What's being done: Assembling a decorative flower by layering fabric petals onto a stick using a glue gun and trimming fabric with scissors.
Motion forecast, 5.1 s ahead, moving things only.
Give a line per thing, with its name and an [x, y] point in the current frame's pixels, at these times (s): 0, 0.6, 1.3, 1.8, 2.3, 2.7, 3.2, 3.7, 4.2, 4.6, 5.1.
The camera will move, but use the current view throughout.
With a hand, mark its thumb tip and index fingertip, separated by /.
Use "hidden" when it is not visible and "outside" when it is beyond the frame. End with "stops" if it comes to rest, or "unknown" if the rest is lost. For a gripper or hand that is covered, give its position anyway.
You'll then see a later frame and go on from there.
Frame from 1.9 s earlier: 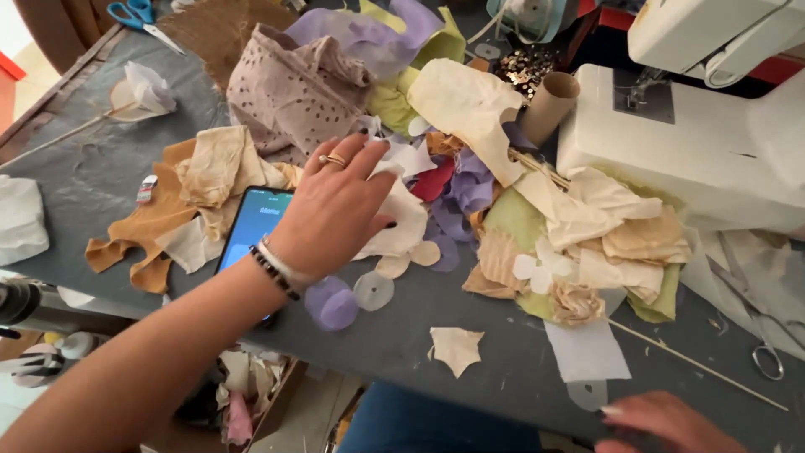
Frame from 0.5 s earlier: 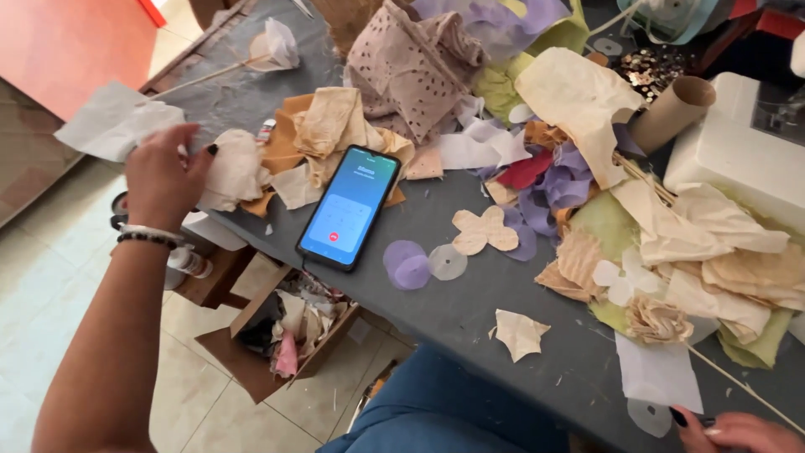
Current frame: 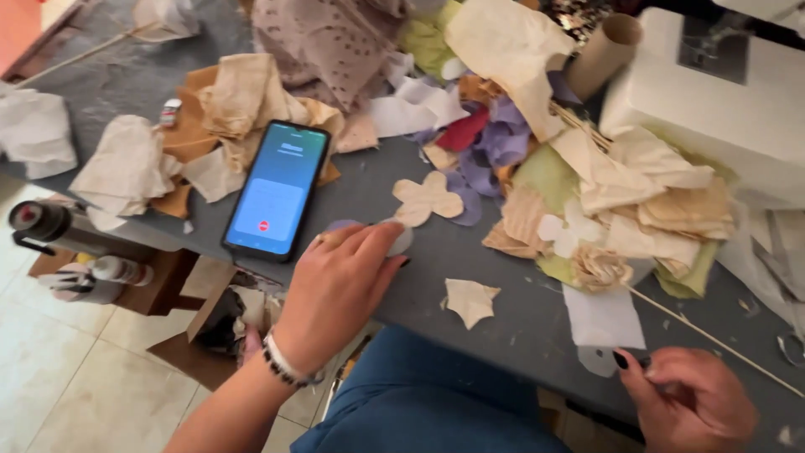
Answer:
cream four-petal fabric cutout: [426, 199] [426, 203] [565, 336] [581, 349] [590, 406] [588, 449] [568, 450] [577, 421] [682, 392] stops
beige fabric flower on a wooden stick: [600, 268] [600, 268] [590, 268] [771, 245] [767, 347] [699, 388] [736, 438] [738, 418] [799, 407] [750, 403] [703, 429]
left hand: [396, 257]/[393, 232] [418, 200]/[424, 182] [560, 326]/[574, 317] [585, 337]/[593, 326] [593, 396]/[607, 377] [590, 446]/[607, 427] outside/[586, 422] [572, 430]/[589, 414] [694, 402]/[716, 352] [740, 440]/[707, 423] outside
right hand: [617, 352]/[646, 381] [615, 364]/[653, 382] [681, 322]/[681, 304] [798, 384]/[785, 353] outside/[679, 424] outside outside outside outside outside/[649, 452] outside

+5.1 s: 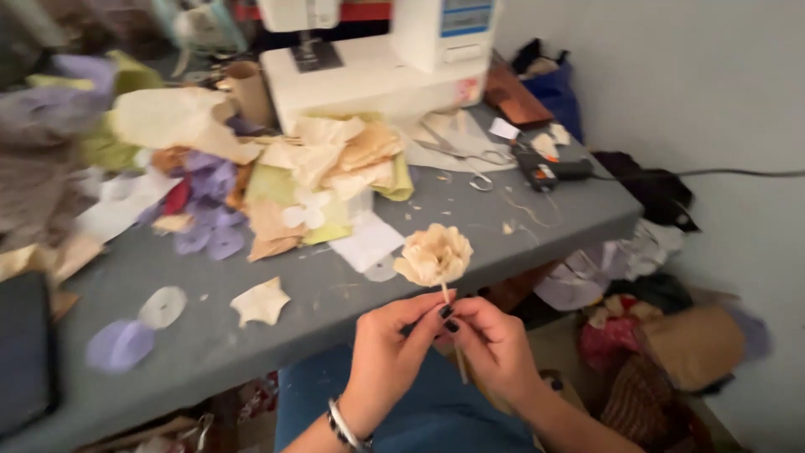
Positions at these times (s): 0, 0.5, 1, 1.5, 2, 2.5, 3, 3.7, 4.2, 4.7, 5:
beige fabric flower on a wooden stick: [434, 255] [430, 200] [481, 198] [514, 186] [517, 204] [510, 209] [501, 217] [496, 210] [494, 222] [481, 205] [485, 205]
black glue gun: [541, 169] [541, 169] [547, 167] [622, 199] [592, 235] [583, 235] [578, 242] [577, 240] [572, 247] [575, 243] [579, 241]
left hand: [443, 315]/[454, 295] [464, 271]/[476, 255] [463, 143]/[473, 133] [510, 157]/[519, 156] [528, 181]/[534, 179] [524, 194]/[524, 189] [523, 193]/[515, 195] [520, 192]/[507, 197] [513, 203]/[510, 201] [502, 210]/[510, 201] [496, 208]/[508, 200]
right hand: [454, 322]/[444, 315] [527, 248]/[505, 240] [574, 180]/[551, 151] [625, 216]/[613, 182] [585, 253]/[587, 223] [575, 254]/[578, 227] [564, 259]/[571, 233] [566, 260]/[570, 233] [563, 266]/[567, 239] [566, 259]/[564, 239] [570, 260]/[572, 230]

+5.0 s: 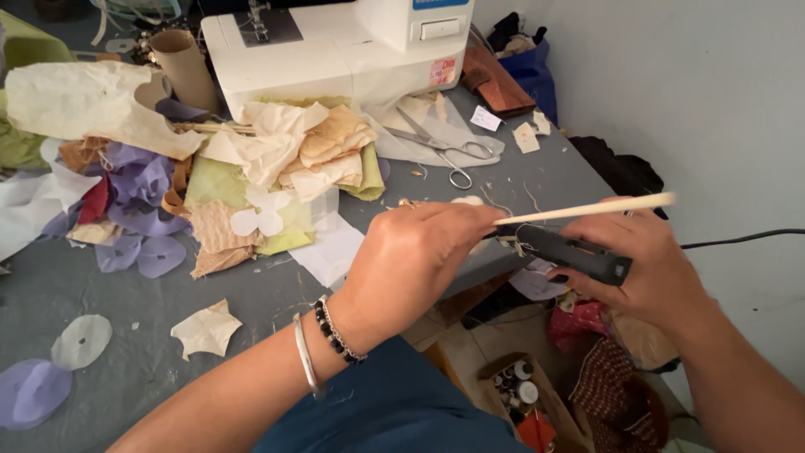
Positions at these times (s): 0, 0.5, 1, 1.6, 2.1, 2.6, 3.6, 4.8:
beige fabric flower on a wooden stick: [472, 224] [477, 231] [480, 230] [474, 250] [473, 264] [428, 266] [412, 247] [385, 271]
black glue gun: [569, 253] [564, 262] [566, 245] [560, 259] [570, 242] [551, 199] [529, 189] [529, 199]
left hand: [485, 229]/[499, 219] [481, 233]/[493, 221] [481, 243]/[497, 229] [452, 250]/[496, 236] [459, 250]/[492, 236] [403, 260]/[413, 256] [312, 237]/[315, 227] [351, 305]/[373, 295]
right hand: [559, 275]/[562, 241] [551, 290]/[557, 257] [562, 273]/[560, 240] [554, 277]/[548, 250] [565, 264]/[556, 249] [550, 225]/[551, 209] [536, 209]/[524, 166] [393, 321]/[395, 271]

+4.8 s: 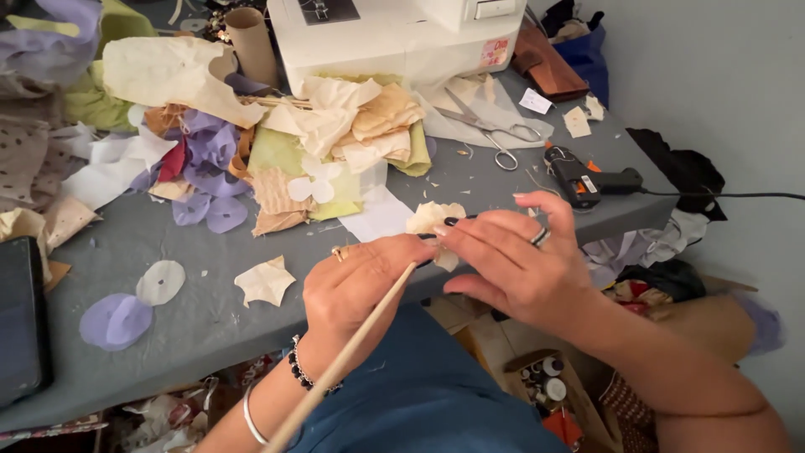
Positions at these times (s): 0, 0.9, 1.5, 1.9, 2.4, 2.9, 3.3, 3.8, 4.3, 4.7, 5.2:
cream four-petal fabric cutout: [458, 223] [458, 223] [458, 223] [458, 223] [458, 223] [458, 223] [458, 223] [458, 223] [456, 224] [454, 225] [471, 249]
beige fabric flower on a wooden stick: [438, 232] [441, 243] [429, 251] [433, 248] [431, 251] [360, 214] [319, 165] [411, 205] [444, 223] [585, 167] [605, 169]
left hand: [406, 259]/[427, 251] [418, 243]/[416, 236] [379, 230]/[379, 223] [416, 254]/[412, 250] [414, 266]/[415, 260] [327, 236]/[330, 228] [375, 238]/[389, 223] [444, 289]/[448, 282] [472, 325]/[469, 302] [449, 260]/[445, 244] [456, 266]/[459, 253]
right hand: [441, 281]/[446, 235] [460, 278]/[448, 245] [481, 315]/[482, 278] [488, 332]/[498, 287] [492, 306]/[507, 279] [579, 250]/[577, 261] [565, 260]/[562, 269] [505, 292]/[502, 292] [460, 318]/[445, 327] [521, 273]/[506, 262] [511, 267]/[506, 252]

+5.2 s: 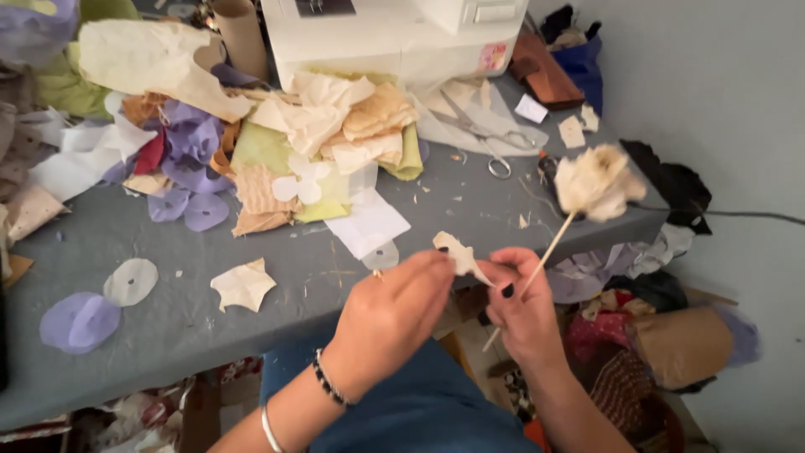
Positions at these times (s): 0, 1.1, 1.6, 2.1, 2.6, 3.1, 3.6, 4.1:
cream four-petal fabric cutout: [459, 257] [350, 306] [349, 307] [349, 314] [347, 325] [339, 340] [331, 334] [326, 341]
beige fabric flower on a wooden stick: [597, 182] [412, 265] [396, 269] [390, 272] [374, 290] [357, 298] [332, 310] [316, 331]
left hand: [441, 279]/[445, 265] [337, 315]/[356, 316] [336, 312]/[353, 335] [329, 338]/[346, 337] [353, 353]/[353, 345] [341, 356]/[346, 328] [341, 340]/[319, 295] [327, 361]/[305, 307]
right hand: [499, 279]/[494, 263] [398, 344]/[384, 345] [389, 347]/[374, 347] [390, 353]/[378, 356] [391, 364]/[373, 366] [387, 368]/[368, 372] [379, 374]/[357, 379] [377, 376]/[357, 360]

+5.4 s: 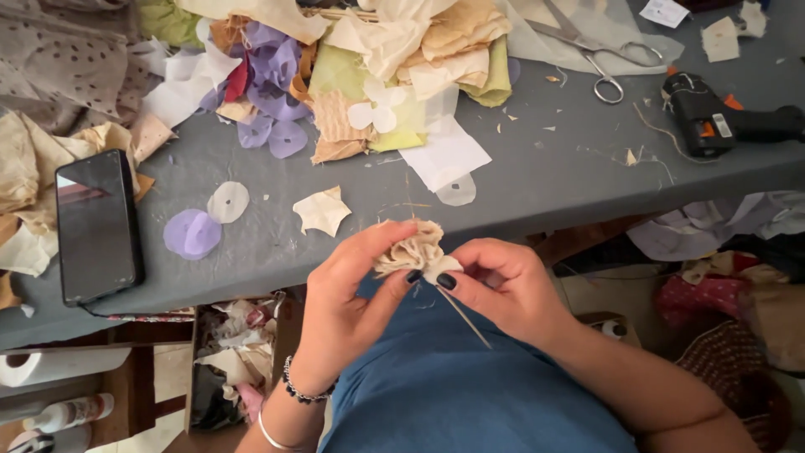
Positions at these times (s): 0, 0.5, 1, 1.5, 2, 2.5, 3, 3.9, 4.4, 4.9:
cream four-petal fabric cutout: [428, 264] [433, 286] [431, 319] [430, 324] [431, 289] [447, 278] [437, 273] [424, 269] [456, 319] [450, 343]
beige fabric flower on a wooden stick: [414, 250] [426, 270] [432, 304] [430, 313] [430, 280] [447, 247] [442, 244] [428, 246] [447, 304] [443, 332]
left hand: [410, 270]/[412, 231] [408, 278]/[418, 258] [436, 315]/[438, 285] [426, 322]/[431, 308] [428, 296]/[433, 274] [428, 292]/[427, 299] [412, 291]/[431, 290] [403, 290]/[377, 273] [438, 357]/[428, 283] [437, 346]/[436, 313]
right hand: [446, 278]/[441, 278] [469, 282]/[442, 273] [440, 300]/[450, 294] [440, 309]/[434, 297] [446, 298]/[438, 288] [471, 267]/[463, 272] [460, 261]/[448, 257] [446, 271]/[439, 286] [457, 299]/[461, 300] [448, 316]/[446, 301]

